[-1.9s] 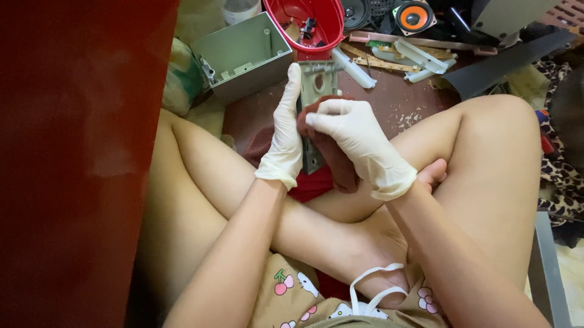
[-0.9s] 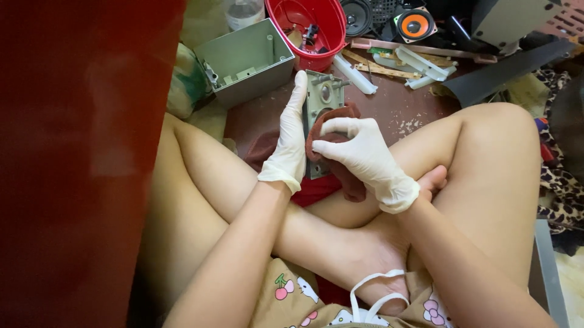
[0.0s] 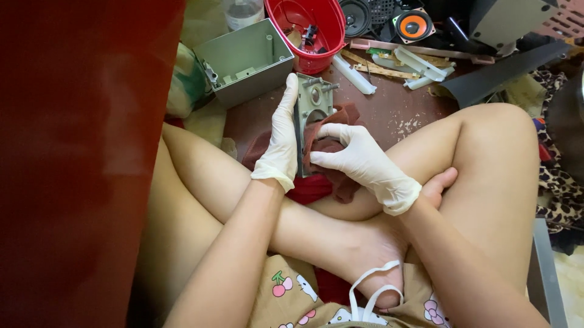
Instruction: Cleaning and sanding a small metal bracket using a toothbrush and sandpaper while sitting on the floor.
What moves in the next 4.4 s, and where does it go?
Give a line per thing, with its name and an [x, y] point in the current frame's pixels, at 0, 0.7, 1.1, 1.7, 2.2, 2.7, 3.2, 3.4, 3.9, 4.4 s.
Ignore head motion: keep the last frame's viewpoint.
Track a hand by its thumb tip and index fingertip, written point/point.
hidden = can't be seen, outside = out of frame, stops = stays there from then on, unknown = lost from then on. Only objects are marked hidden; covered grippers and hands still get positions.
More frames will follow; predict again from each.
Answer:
grey rectangular bracket with round holes: [313, 123] [312, 122] [298, 112] [322, 117] [345, 140] [288, 98] [254, 85] [299, 98] [305, 138] [300, 137]
brown cloth: [332, 149] [331, 147] [335, 136] [335, 129] [365, 107] [367, 98] [347, 72] [300, 124] stops
small piece of sandpaper: [293, 36] [293, 36] [293, 36] [293, 36] [293, 36] [293, 36] [293, 36] [293, 36] [293, 36] [287, 19]
left hand: [292, 67]/[323, 85] [291, 69]/[320, 82] [253, 72]/[294, 78] [291, 66]/[305, 75] [335, 101]/[336, 113] [244, 78]/[270, 85] [219, 67]/[271, 57] [258, 60]/[270, 104] [297, 102]/[302, 123] [288, 97]/[302, 113]
right hand: [306, 160]/[309, 142] [302, 159]/[307, 144] [318, 145]/[317, 131] [332, 117]/[341, 99] [394, 83]/[374, 79] [411, 50]/[375, 53] [414, 31]/[390, 31] [401, 78]/[399, 84] [316, 27]/[314, 27] [298, 25]/[302, 24]

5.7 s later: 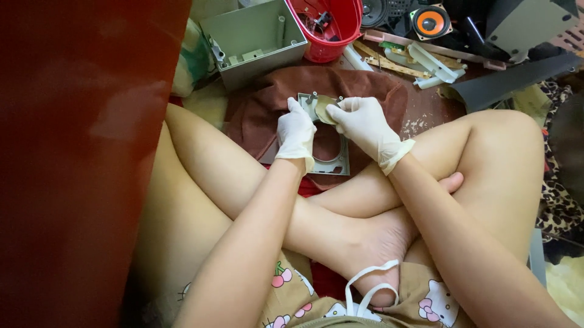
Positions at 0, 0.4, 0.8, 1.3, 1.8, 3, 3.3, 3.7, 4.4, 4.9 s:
small piece of sandpaper: [326, 109] [324, 114] [326, 111] [323, 109] [322, 109] [321, 110] [320, 109] [321, 109] [333, 118] [377, 94]
left hand: [292, 97]/[309, 122] [294, 95]/[302, 119] [292, 96]/[301, 119] [291, 95]/[301, 118] [291, 96]/[302, 118] [291, 96]/[300, 118] [291, 95]/[300, 119] [290, 96]/[299, 119] [301, 97]/[303, 114] [292, 22]/[258, 6]
right hand: [330, 106]/[334, 115] [322, 107]/[330, 121] [323, 104]/[333, 120] [320, 101]/[327, 116] [317, 101]/[324, 116] [318, 102]/[325, 116] [317, 103]/[324, 116] [317, 100]/[324, 114] [331, 112]/[338, 120] [380, 88]/[376, 101]

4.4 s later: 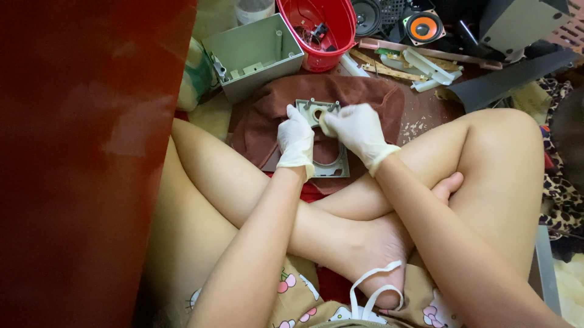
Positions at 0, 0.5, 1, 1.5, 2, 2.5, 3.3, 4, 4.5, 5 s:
small piece of sandpaper: [328, 124] [362, 100] [360, 96] [376, 86] [399, 80] [391, 85] [377, 95] [372, 100] [364, 104] [372, 98]
clear plastic bottle with white nozzle: [255, 9] [255, 9] outside outside [352, 89] [315, 112] [304, 115] [304, 114] [297, 102] [309, 99]
left hand: [295, 105]/[299, 122] [280, 36]/[247, 24] outside outside [377, 83]/[371, 42] [372, 93]/[364, 50] [374, 93]/[361, 45] [375, 95]/[358, 43] [373, 95]/[351, 41] [362, 92]/[332, 39]
right hand: [325, 118]/[334, 125] [370, 93]/[366, 105] [368, 90]/[360, 102] [387, 86]/[380, 85] [412, 78]/[412, 63] [399, 84]/[410, 56] [383, 94]/[391, 67] [375, 100]/[381, 73] [369, 108]/[372, 78] [375, 99]/[379, 72]

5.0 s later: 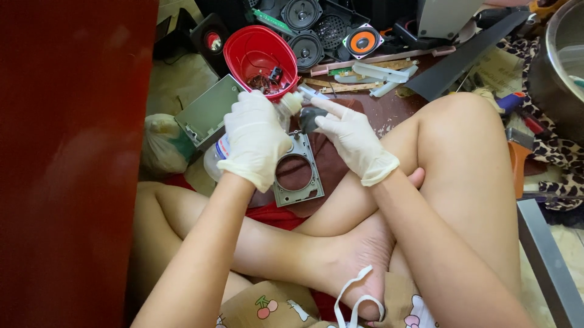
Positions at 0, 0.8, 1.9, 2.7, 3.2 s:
small piece of sandpaper: [311, 118] [312, 120] [310, 116] [295, 128] [292, 139]
clear plastic bottle with white nozzle: [248, 138] [193, 48] [202, 57] [187, 70] [187, 70]
left hand: [295, 118]/[256, 83] [220, 53]/[167, 20] [228, 60]/[186, 49] [262, 154]/[262, 167] [269, 153]/[262, 166]
right hand: [313, 120]/[312, 94] [322, 120]/[315, 105] [318, 115]/[312, 100] [295, 135]/[294, 123] [296, 140]/[292, 137]

